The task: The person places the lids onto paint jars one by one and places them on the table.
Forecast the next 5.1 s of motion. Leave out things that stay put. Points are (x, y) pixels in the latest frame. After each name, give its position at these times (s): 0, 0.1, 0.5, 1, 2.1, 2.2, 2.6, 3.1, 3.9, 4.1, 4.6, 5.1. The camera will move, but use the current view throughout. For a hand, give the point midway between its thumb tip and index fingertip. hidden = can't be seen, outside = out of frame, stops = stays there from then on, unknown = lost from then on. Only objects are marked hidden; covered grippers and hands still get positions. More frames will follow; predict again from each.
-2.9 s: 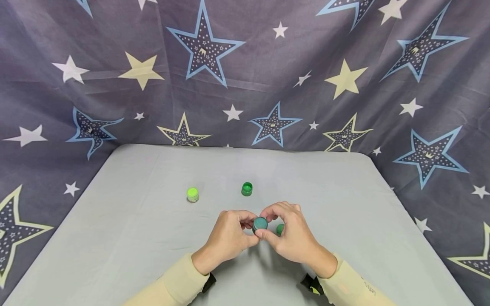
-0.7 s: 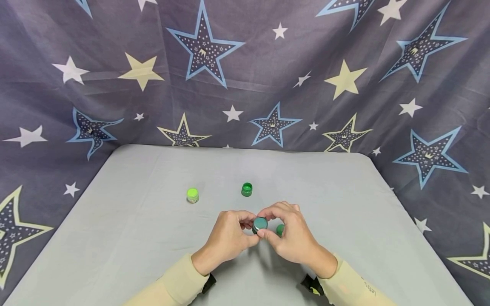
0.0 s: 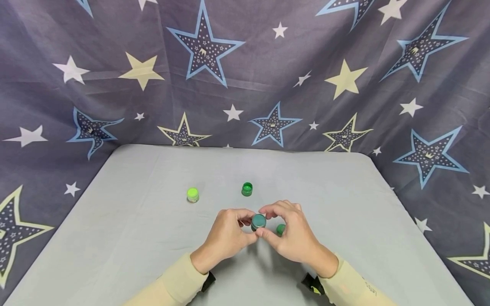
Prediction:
paint jar with dark teal lid: (258, 223) (258, 222) (255, 218) (243, 209) (216, 208) (215, 209) (213, 209) (214, 209) hidden hidden hidden hidden
left hand: (256, 226) (255, 225) (251, 223) (239, 212) (209, 211) (208, 211) (205, 213) (211, 209) (233, 191) (236, 188) stops
right hand: (252, 222) (252, 220) (254, 216) (256, 215) (267, 215) stops

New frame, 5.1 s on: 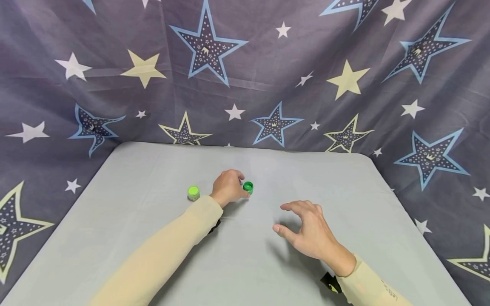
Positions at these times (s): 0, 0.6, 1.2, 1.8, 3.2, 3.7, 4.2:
green paint jar: (248, 188) (248, 187) (249, 187) (249, 189) (257, 205) (254, 209) (253, 213)
left hand: (240, 187) (241, 190) (243, 191) (243, 192) (253, 207) (250, 212) (250, 216)
right hand: (270, 216) (270, 217) (274, 222) (274, 226) (275, 231) (274, 226) (271, 222)

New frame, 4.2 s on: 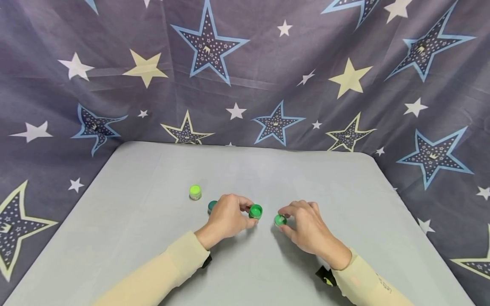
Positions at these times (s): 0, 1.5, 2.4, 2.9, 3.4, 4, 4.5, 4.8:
green paint jar: (255, 212) (259, 220) stops
green jar lid: (280, 220) (265, 216) stops
left hand: (251, 215) (256, 223) stops
right hand: (272, 221) (258, 216) (254, 220) (253, 222) (254, 221) (255, 220) (256, 220) (255, 216)

